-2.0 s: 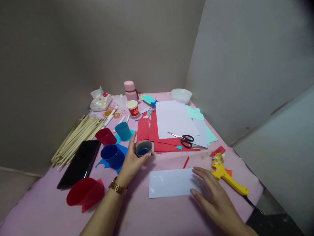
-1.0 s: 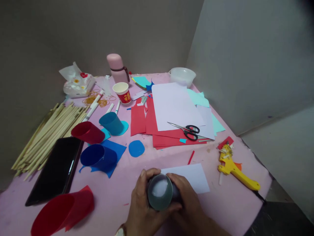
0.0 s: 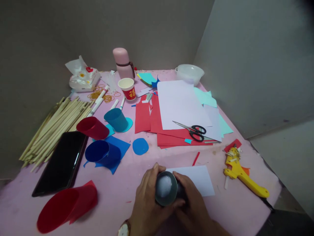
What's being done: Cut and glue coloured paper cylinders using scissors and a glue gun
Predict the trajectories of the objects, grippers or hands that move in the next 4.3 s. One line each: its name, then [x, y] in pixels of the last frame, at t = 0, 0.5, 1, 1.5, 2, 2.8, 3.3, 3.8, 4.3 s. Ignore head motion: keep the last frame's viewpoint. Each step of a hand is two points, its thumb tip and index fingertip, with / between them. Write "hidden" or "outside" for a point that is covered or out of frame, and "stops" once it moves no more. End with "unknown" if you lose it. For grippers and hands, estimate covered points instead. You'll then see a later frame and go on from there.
yellow glue gun: [244, 176] [244, 176] [244, 176] [240, 171] [235, 165] [210, 202] [203, 199] stops
left hand: [179, 198]/[156, 163] [177, 197]/[169, 171] [173, 205]/[150, 168] [174, 198]/[181, 170] [170, 202]/[173, 167] [159, 190]/[160, 166] [161, 191]/[161, 166] [161, 191]/[163, 167] [160, 190]/[165, 169]
right hand: [175, 202]/[176, 177] [173, 200]/[174, 177] [228, 184]/[236, 164] [237, 180]/[243, 163] [239, 174]/[236, 159] [209, 218]/[193, 209] [199, 213]/[185, 197] [197, 215]/[183, 192] [197, 215]/[183, 192]

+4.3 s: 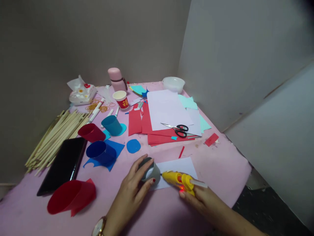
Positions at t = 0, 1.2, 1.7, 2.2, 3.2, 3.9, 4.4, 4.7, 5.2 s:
yellow glue gun: [183, 181] [181, 175] [180, 191] [181, 180] [197, 172] [233, 158] [213, 157] [216, 163] [216, 170]
left hand: [150, 178]/[153, 161] [149, 177]/[151, 160] [150, 178]/[152, 160] [150, 178]/[151, 160] [158, 190]/[157, 162] [165, 189]/[169, 161] unknown
right hand: [178, 191]/[168, 178] [177, 184]/[167, 172] [177, 206]/[167, 185] [176, 189]/[165, 178] [192, 178]/[194, 193] [228, 164]/[225, 150] [221, 164]/[214, 147] [221, 169]/[219, 151] [157, 211]/[161, 170]

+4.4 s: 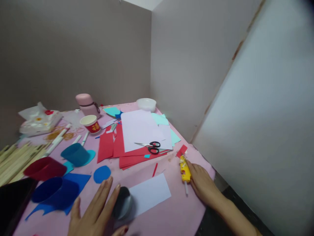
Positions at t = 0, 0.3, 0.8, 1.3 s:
grey paper cylinder: [123, 204] [123, 204] [123, 204] [117, 211]
yellow glue gun: [185, 170] [187, 176] [184, 183] [184, 183]
right hand: [194, 176]/[186, 160] [193, 181]/[189, 163] outside/[128, 198] [101, 233]/[107, 190]

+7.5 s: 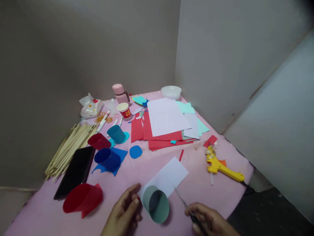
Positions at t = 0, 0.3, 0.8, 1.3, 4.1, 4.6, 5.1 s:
grey paper cylinder: [156, 204] [156, 203] [151, 205] [151, 205] hidden hidden [153, 187]
black-handled scissors: [189, 211] [174, 172] [174, 175] [173, 175] [190, 178] [191, 196] [193, 223]
white paper strip: [166, 180] [165, 181] [164, 184] [164, 184] hidden hidden [151, 216]
left hand: [141, 194]/[139, 186] [141, 195]/[140, 189] [132, 202]/[133, 197] [127, 214]/[130, 204] unknown
right hand: [187, 221]/[183, 211] [184, 181]/[174, 172] [183, 184]/[173, 175] [182, 184]/[173, 175] [196, 187]/[188, 179] unknown

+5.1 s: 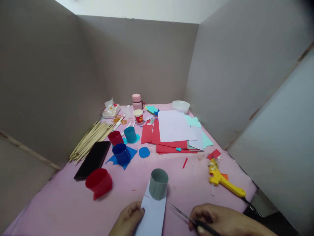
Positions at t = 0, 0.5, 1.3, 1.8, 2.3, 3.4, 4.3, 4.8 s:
grey paper cylinder: [158, 184] [161, 188] [153, 185] [152, 185] [154, 186] [157, 187] [155, 191] [156, 187]
black-handled scissors: [192, 221] [188, 221] [171, 209] [170, 210] [171, 211] stops
white paper strip: [153, 213] [149, 222] [150, 219] [149, 220] [151, 219] [150, 218] [149, 220] [150, 223]
left hand: [148, 206]/[146, 216] [149, 212]/[146, 214] [146, 214]/[148, 209] [145, 210]/[146, 210] [145, 211]/[147, 209] [144, 211]/[148, 207] [145, 214]/[147, 209] [144, 217]/[149, 208]
right hand: [195, 234]/[190, 232] outside/[187, 233] [172, 225]/[172, 222] [171, 226]/[171, 221] [171, 226]/[171, 222] [170, 230]/[169, 226] [171, 229]/[169, 225] [171, 222]/[169, 225]

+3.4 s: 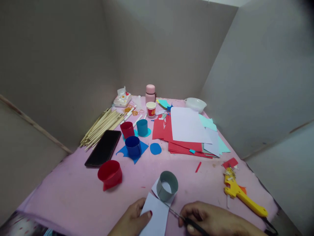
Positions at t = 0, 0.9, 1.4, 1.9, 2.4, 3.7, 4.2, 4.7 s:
grey paper cylinder: [167, 186] [166, 190] [166, 187] [165, 187] [162, 189] [160, 189] [158, 188] [160, 193]
black-handled scissors: [184, 220] [184, 219] [184, 219] [189, 225] [183, 226] [181, 224] [182, 223] [182, 226]
white paper strip: [156, 215] [155, 218] [155, 220] [152, 223] [151, 226] [151, 223] stops
left hand: [155, 211]/[157, 206] [156, 215]/[157, 209] [156, 218]/[159, 207] [150, 216]/[152, 212] [152, 220]/[154, 215] [155, 227]/[159, 207] [154, 226]/[158, 204] [152, 230]/[155, 212]
right hand: outside/[180, 231] outside/[180, 230] [189, 232]/[181, 231] outside outside outside/[180, 235] outside/[180, 234] outside

